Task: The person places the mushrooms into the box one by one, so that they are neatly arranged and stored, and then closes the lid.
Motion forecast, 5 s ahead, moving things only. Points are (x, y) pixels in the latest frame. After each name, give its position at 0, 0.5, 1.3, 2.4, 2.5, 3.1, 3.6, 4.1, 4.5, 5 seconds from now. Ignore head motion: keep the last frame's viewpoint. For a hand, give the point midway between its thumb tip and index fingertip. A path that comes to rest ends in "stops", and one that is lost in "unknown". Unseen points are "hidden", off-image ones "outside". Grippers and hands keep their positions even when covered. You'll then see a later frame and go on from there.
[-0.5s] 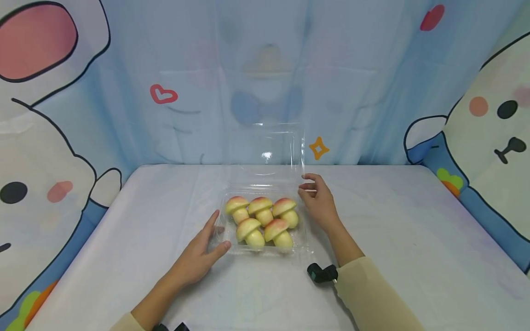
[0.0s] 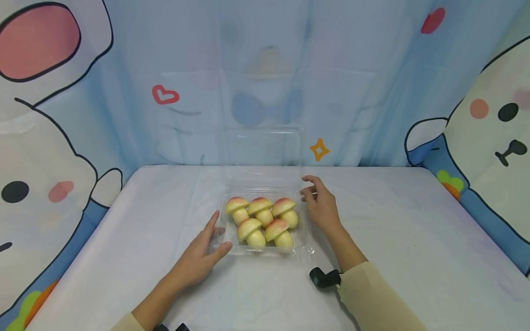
clear plastic hinged box lid: (263, 154) (261, 171) (261, 199) (261, 211) stops
right hand: (317, 183) (319, 187) (322, 198) (320, 220) (321, 220) (323, 220) (322, 220) (322, 222) stops

